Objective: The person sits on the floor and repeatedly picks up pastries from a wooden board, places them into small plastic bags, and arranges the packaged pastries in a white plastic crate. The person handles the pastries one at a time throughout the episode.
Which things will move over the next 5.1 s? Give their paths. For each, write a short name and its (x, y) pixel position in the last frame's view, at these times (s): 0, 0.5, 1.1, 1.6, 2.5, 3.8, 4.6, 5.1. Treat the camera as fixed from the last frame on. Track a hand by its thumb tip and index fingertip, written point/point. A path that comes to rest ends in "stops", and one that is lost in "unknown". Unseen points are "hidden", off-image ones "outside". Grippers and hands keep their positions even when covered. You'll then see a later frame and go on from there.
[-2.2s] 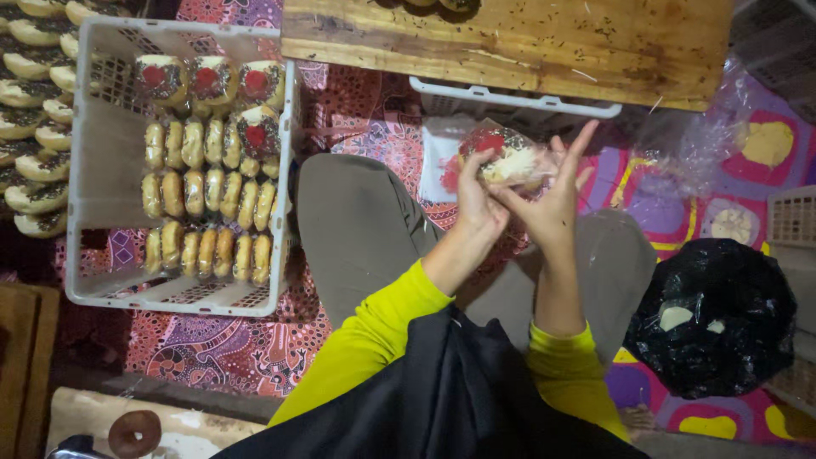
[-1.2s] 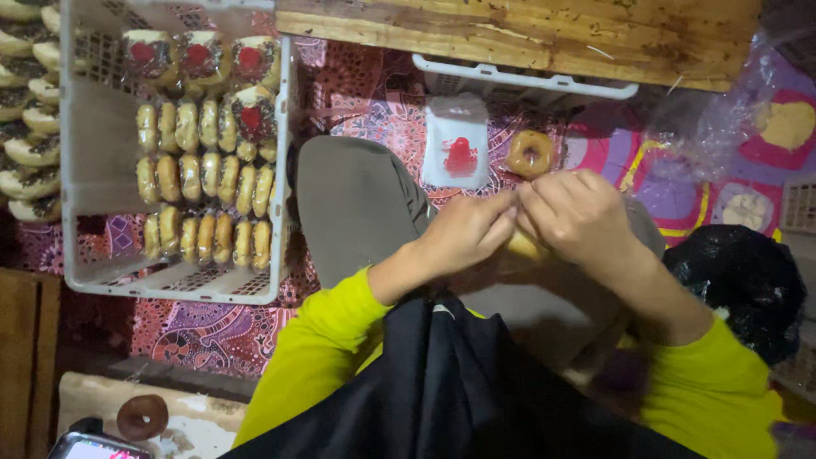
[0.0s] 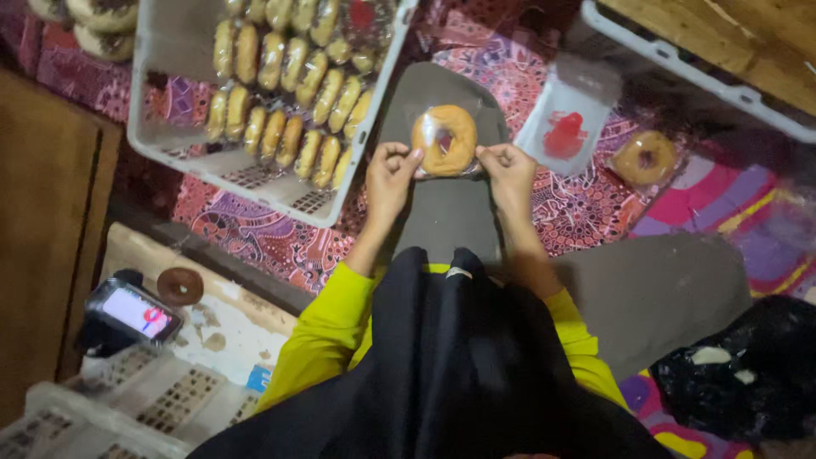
wrapped sprinkle donut: (445, 139) (651, 144) (666, 137) stops
chocolate sprinkle donut: hidden hidden outside outside (687, 43) (650, 203) (535, 234) (480, 160)
clear plastic bag with red logo: hidden (554, 121) (547, 112) (473, 49) (541, 17) (680, 188) hidden hidden
left hand: (420, 154)/(412, 151) (538, 134)/(529, 74) (524, 123)/(537, 45) (457, 20)/(481, 27) (507, 3)/(546, 5) (660, 147)/(673, 149) (529, 174)/(544, 176) (455, 166)/(456, 159)
right hand: (480, 148)/(484, 148) (645, 130)/(684, 120) (531, 84)/(537, 81) outside (663, 69)/outside (748, 194)/(762, 163) (574, 204)/(563, 194) (514, 169)/(526, 154)

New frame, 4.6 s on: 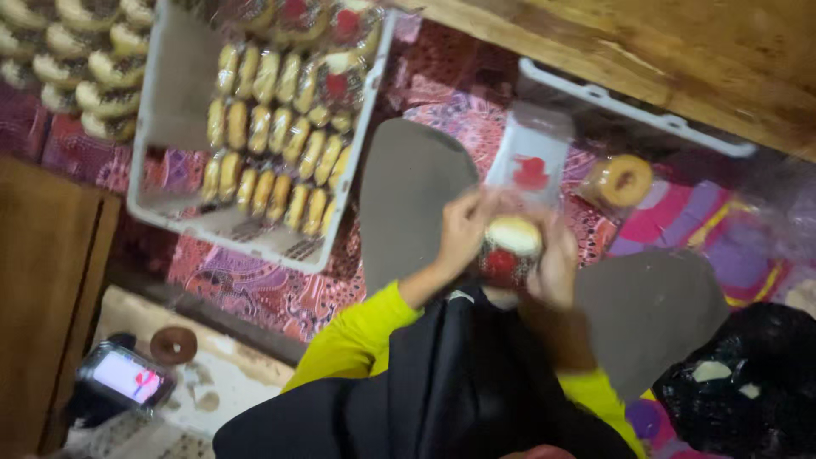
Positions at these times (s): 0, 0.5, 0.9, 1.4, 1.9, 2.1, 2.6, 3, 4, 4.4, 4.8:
wrapped donut: (620, 184) (620, 184) (624, 195) (427, 171) (308, 174) (292, 187) (273, 210) (292, 212) (303, 208) stops
wrapped sprinkle donut: (625, 179) (625, 179) (630, 188) (457, 165) (318, 140) (307, 157) (299, 181) (300, 174) (306, 131) (309, 123) (320, 146)
chocolate sprinkle donut: (509, 250) (459, 195) (637, 178) (490, 163) (314, 112) (315, 127) (310, 123) (310, 123) (310, 123) (323, 77) (335, 93)
wrapped donut with red logo: (338, 82) (338, 82) (338, 82) (338, 82) (338, 82) (338, 82) (338, 82) (331, 72) (288, 62) (283, 70) (283, 70)
left hand: (497, 195)/(510, 197) (437, 199)/(438, 194) (620, 172)/(603, 162) (436, 189)/(419, 145) (296, 183)/(288, 182) (289, 195)/(268, 194) (285, 215)/(241, 200) (315, 204)/(263, 176) (307, 59)/(258, 20) (314, 118)/(281, 89) (317, 105)/(275, 77)
right hand: (538, 218)/(528, 211) (490, 201)/(500, 188) (655, 182)/(654, 178) (508, 151)/(495, 140) (311, 122)/(314, 95) (317, 124)/(308, 103) (324, 179)/(277, 170) (327, 114)/(314, 83) (317, 143)/(313, 118) (342, 107)/(340, 68) (343, 118)/(338, 86)

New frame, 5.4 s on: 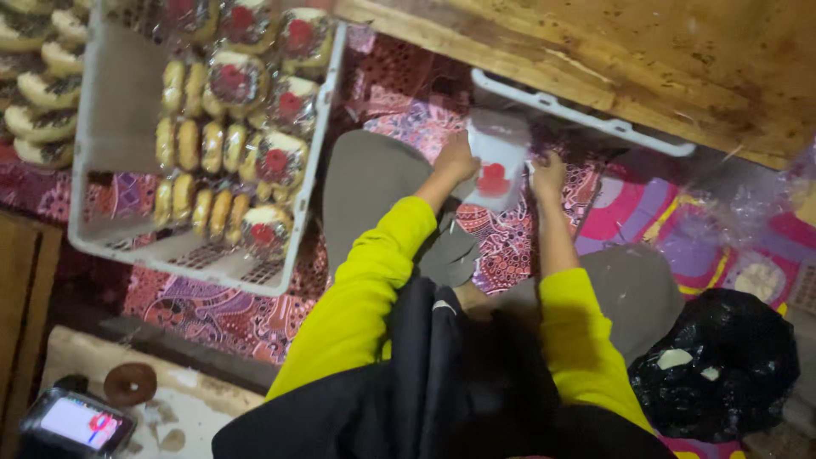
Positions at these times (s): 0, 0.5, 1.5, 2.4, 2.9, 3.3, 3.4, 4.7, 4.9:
chocolate sprinkle donut: outside outside outside (527, 158) (536, 206) (499, 251) (483, 270) (483, 198) (573, 185)
clear plastic bag with red logo: (495, 166) (490, 176) (363, 152) (499, 127) (548, 198) hidden hidden hidden hidden
left hand: (474, 154)/(461, 123) (469, 178)/(475, 127) (339, 130)/(365, 125) (503, 139)/(504, 128) (527, 196)/(533, 164) (495, 257)/(509, 247) (500, 265)/(509, 257) (446, 216)/(439, 199) (482, 184)/(471, 138)
right hand: (537, 153)/(547, 140) (472, 154)/(482, 147) (575, 70)/(672, 8) (510, 203)/(645, 143) (576, 188)/(572, 172) (607, 256)/(624, 212) (581, 268)/(593, 208) (492, 209)/(505, 189) (569, 185)/(594, 177)

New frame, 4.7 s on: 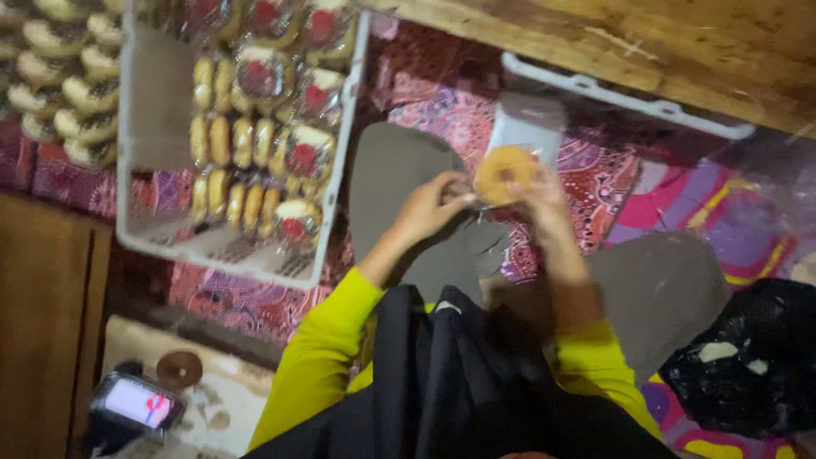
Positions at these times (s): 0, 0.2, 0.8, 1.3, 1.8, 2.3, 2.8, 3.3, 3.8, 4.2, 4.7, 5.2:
chocolate sprinkle donut: (506, 176) (603, 159) (621, 164) stops
chocolate sprinkle donut: outside outside outside outside outside (553, 130) (595, 174) (600, 258) (566, 255) (415, 162) (536, 179) (645, 165)
clear plastic bag with red logo: (528, 130) (528, 130) (512, 136) (419, 74) (425, 79) (510, 96) (591, 170) hidden hidden hidden hidden hidden
left hand: (467, 194)/(459, 179) (505, 162)/(493, 114) (503, 109)/(473, 70) (378, 71)/(409, 63) (388, 87)/(416, 74) (514, 96)/(500, 68) (565, 137)/(556, 126) (596, 237)/(612, 219) (552, 200)/(607, 182) (389, 191)/(387, 189) (480, 215)/(470, 181) (507, 160)/(503, 104)
right hand: (516, 187)/(529, 166) (599, 159)/(627, 149) (508, 136)/(507, 120) outside (555, 27)/outside (530, 160)/(686, 91) (632, 173)/(641, 151) (666, 213)/(684, 198) (563, 264)/(559, 217) (463, 178)/(463, 171) (547, 185)/(560, 164) (520, 135)/(518, 123)

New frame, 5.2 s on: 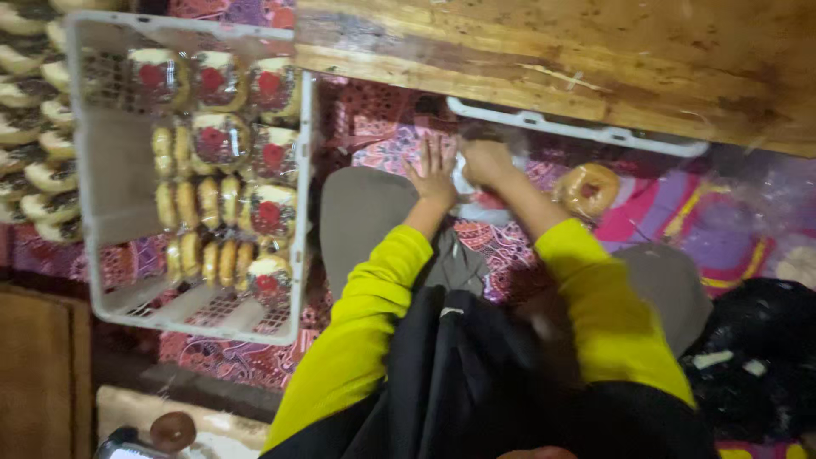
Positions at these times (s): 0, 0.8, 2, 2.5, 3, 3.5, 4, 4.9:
chocolate sprinkle donut: hidden outside (508, 164) (572, 195) (518, 160) (513, 233) (504, 303) (362, 228)
clear plastic bag with red logo: (485, 182) (322, 122) (419, 129) (477, 157) (509, 162) (512, 221) hidden hidden
left hand: (463, 192)/(451, 140) (274, 128)/(311, 110) (384, 138)/(414, 110) (503, 181)/(500, 148) (501, 164)/(521, 156) (495, 216)/(501, 185) (499, 309)/(514, 298) (343, 266)/(340, 265)
right hand: (471, 168)/(468, 157) outside (491, 203)/(631, 159) (549, 249)/(727, 215) (502, 232)/(643, 172) (546, 209)/(544, 205) (628, 266)/(656, 203) (391, 240)/(392, 236)

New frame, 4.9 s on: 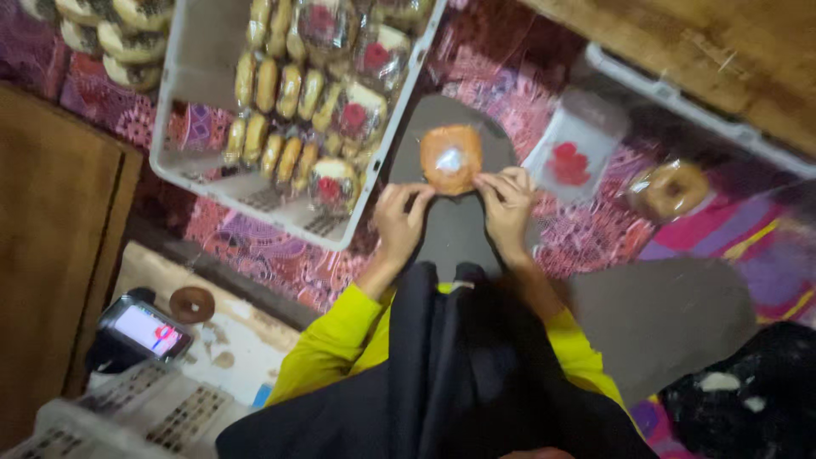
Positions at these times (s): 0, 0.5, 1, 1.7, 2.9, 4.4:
chocolate sprinkle donut: (450, 158) (562, 185) (689, 187) stops
chocolate sprinkle donut: outside outside outside outside (543, 70) (601, 287)
clear plastic bag with red logo: (574, 153) (574, 153) (586, 155) (428, 25) (499, 37) (595, 305)
left hand: (427, 187)/(424, 185) (503, 210)/(504, 184) (543, 179)/(542, 113) (409, 10)/(441, 9) (504, 47)/(495, 29) (608, 276)/(633, 272)
right hand: (482, 176)/(483, 172) (581, 199)/(598, 185) (558, 140)/(561, 129) (498, 70)/(515, 30) (519, 101)/(676, 12) (603, 292)/(593, 257)

